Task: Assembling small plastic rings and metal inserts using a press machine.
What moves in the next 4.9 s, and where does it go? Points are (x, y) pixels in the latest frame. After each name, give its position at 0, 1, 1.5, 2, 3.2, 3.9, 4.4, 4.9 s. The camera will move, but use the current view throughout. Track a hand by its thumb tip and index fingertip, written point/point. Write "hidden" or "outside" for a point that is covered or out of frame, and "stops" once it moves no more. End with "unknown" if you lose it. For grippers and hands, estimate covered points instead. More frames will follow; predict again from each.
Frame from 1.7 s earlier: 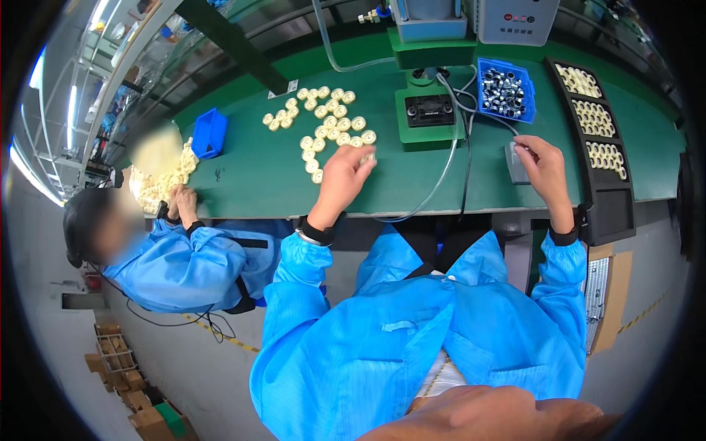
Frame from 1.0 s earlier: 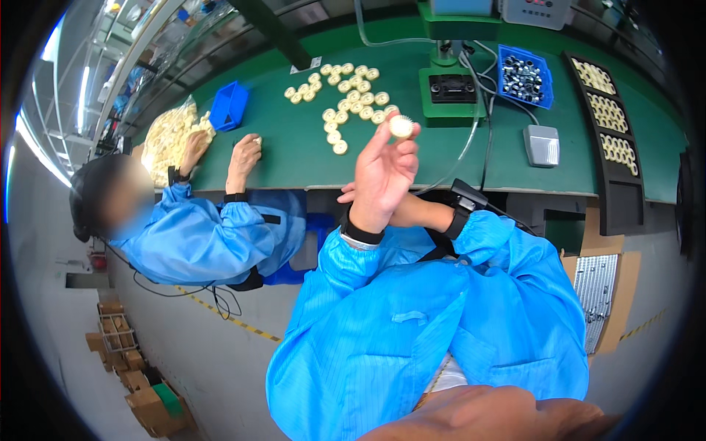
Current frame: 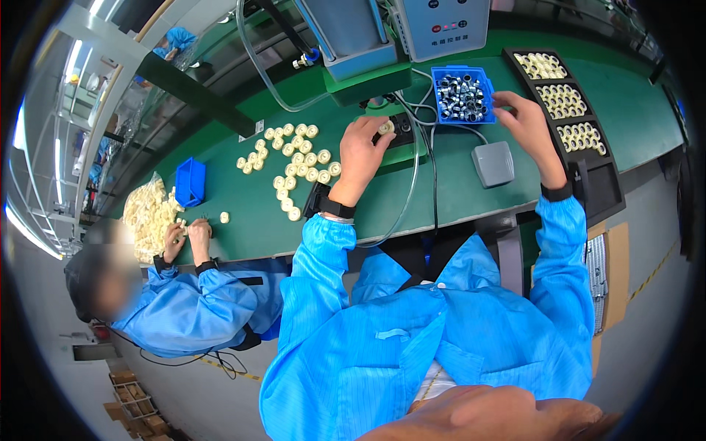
small metal insert: hidden (458, 87) (425, 111) (381, 101) (391, 88) hidden hidden hidden
left hand: (390, 136)/(385, 121) (389, 134)/(392, 124) (389, 145)/(393, 124) (388, 250)/(385, 237) (369, 278)/(370, 272) (367, 246)/(370, 237) (375, 242)/(378, 233) (393, 252)/(395, 242)
right hand: (497, 111)/(495, 96) (460, 93)/(459, 86) (433, 115)/(425, 101) (394, 97)/(384, 97) (417, 81)/(396, 84) (481, 169)/(487, 138) (481, 173)/(487, 141) (422, 135)/(427, 88)

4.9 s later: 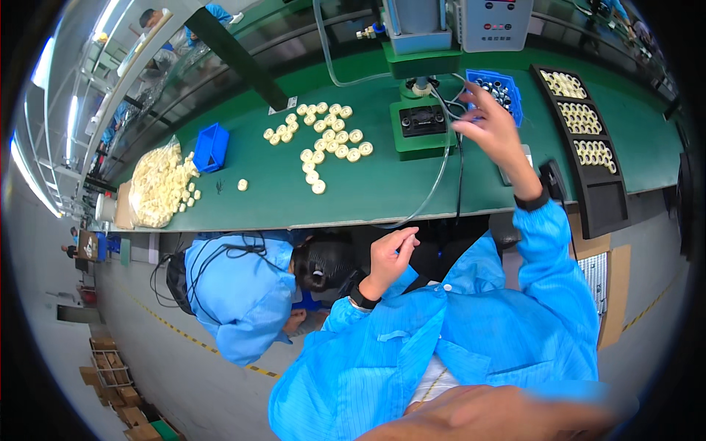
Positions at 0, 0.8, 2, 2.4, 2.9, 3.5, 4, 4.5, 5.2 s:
cream plastic ring: (420, 89) (574, 146) (603, 172) (612, 171) stops
cream plastic ring: (319, 186) (319, 186) (314, 193) (327, 177) (411, 112) (432, 111) (434, 111) (428, 110) (425, 110)
small metal insert: hidden hidden hidden hidden hidden hidden hidden (484, 106) (431, 89)
left hand: (411, 238)/(415, 228) (368, 210)/(371, 201) (320, 189)/(301, 177) (336, 178)/(323, 164) (415, 121)/(410, 102) (426, 125)/(426, 111) (429, 125)/(432, 117) (422, 121)/(424, 113) (424, 141)/(427, 117)
right hand: (455, 124)/(465, 84) (568, 156)/(570, 134) (608, 173)/(609, 172) (611, 170)/(614, 171) (536, 132)/(538, 120) (497, 99)/(493, 89) (498, 94)/(500, 91) (498, 107)/(487, 99) (445, 96)/(433, 94)

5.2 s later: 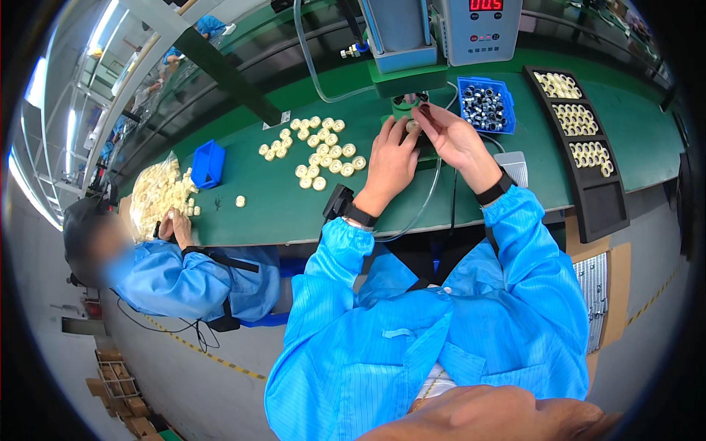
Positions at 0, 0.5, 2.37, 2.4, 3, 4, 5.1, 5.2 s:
cream plastic ring: (413, 127) (401, 120) (401, 120) (401, 120) (426, 104) (599, 165) hidden hidden
cream plastic ring: (319, 183) (319, 183) (319, 183) (319, 183) (319, 183) (319, 183) (361, 148) (387, 130)
small metal insert: (420, 100) (404, 100) hidden hidden hidden hidden hidden hidden
left hand: (415, 152)/(417, 129) (354, 208)/(349, 192) (357, 201)/(352, 200) (356, 201)/(351, 201) (386, 181)/(381, 168) (316, 197)/(302, 179) (362, 158)/(357, 144) (386, 140)/(383, 125)
right hand: (434, 106)/(422, 105) (426, 99)/(416, 95) (506, 166)/(524, 147) (507, 166)/(524, 148) (396, 115)/(406, 106) (596, 175)/(603, 163) (507, 111)/(508, 97) (483, 121)/(486, 115)

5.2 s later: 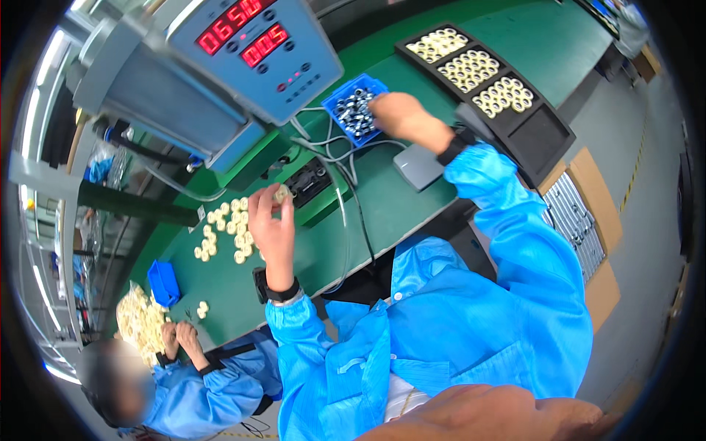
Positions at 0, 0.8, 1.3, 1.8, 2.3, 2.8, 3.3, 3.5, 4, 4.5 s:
cream plastic ring: (280, 194) (301, 178) (280, 186) (280, 186) (280, 186) (280, 186) (280, 186) (280, 186) (280, 186) (420, 112)
cream plastic ring: (259, 257) (259, 257) (259, 257) (259, 257) (259, 257) (259, 257) (259, 257) (259, 257) (259, 257) (277, 257)
small metal insert: hidden (376, 102) (336, 144) (290, 158) hidden hidden hidden hidden hidden hidden
left hand: (288, 199)/(278, 187) (312, 190)/(298, 173) (282, 254)/(263, 243) (286, 258)/(269, 248) (287, 258)/(270, 248) (287, 258)/(271, 249) (290, 260)/(272, 251) (293, 260)/(278, 252) (288, 259)/(278, 252) (286, 261)/(275, 253)
right hand: (379, 124)/(380, 115) (380, 104)/(375, 98) (347, 134)/(331, 135) (304, 151)/(298, 150) (312, 160)/(294, 148) (417, 186)/(412, 152) (421, 183)/(422, 149) (424, 179)/(427, 148) (320, 170)/(317, 137) (412, 118)/(413, 94)

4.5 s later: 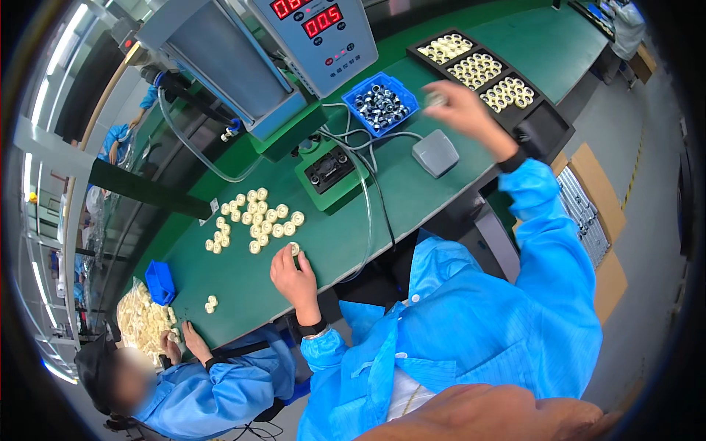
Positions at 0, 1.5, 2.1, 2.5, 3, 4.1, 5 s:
cream plastic ring: (435, 101) (508, 104) hidden hidden hidden hidden hidden
cream plastic ring: (292, 249) (324, 164) stops
small metal insert: hidden hidden hidden (362, 102) (329, 137) hidden hidden
left hand: (301, 254)/(290, 246) (331, 169)/(320, 159) (331, 174)/(322, 161) (318, 206)/(302, 189) (303, 258)/(291, 251) (303, 259)/(296, 255) (305, 259)/(297, 254)
right hand: (424, 112)/(424, 91) (502, 104)/(505, 89) (377, 101)/(369, 99) (367, 99)/(363, 98) (342, 138)/(332, 137) (383, 125)/(374, 111) (428, 172)/(423, 133)

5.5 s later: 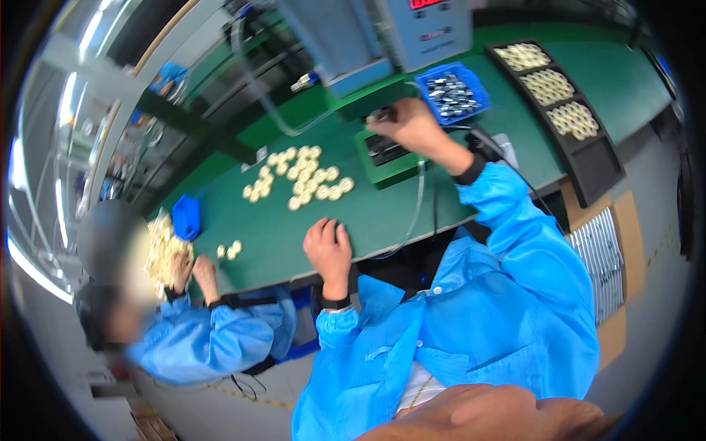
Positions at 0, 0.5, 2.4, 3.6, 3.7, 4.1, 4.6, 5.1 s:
cream plastic ring: (375, 117) (568, 125) hidden hidden hidden hidden hidden hidden
cream plastic ring: (295, 203) (295, 203) (385, 138) stops
small metal insert: hidden hidden hidden (387, 111) (365, 119) (366, 116) hidden hidden
left hand: (340, 228)/(333, 223) (291, 217)/(280, 204) (385, 147)/(385, 137) (345, 205)/(332, 190) (333, 218)/(319, 205) (329, 229)/(319, 219) (328, 233)/(320, 225) (333, 230)/(324, 223)
right hand: (371, 128)/(372, 113) (568, 130)/(567, 117) (438, 85)/(432, 73) (396, 109)/(387, 106) (385, 109)/(378, 107) (396, 107)/(380, 109) (422, 135)/(415, 116) (482, 176)/(485, 135)

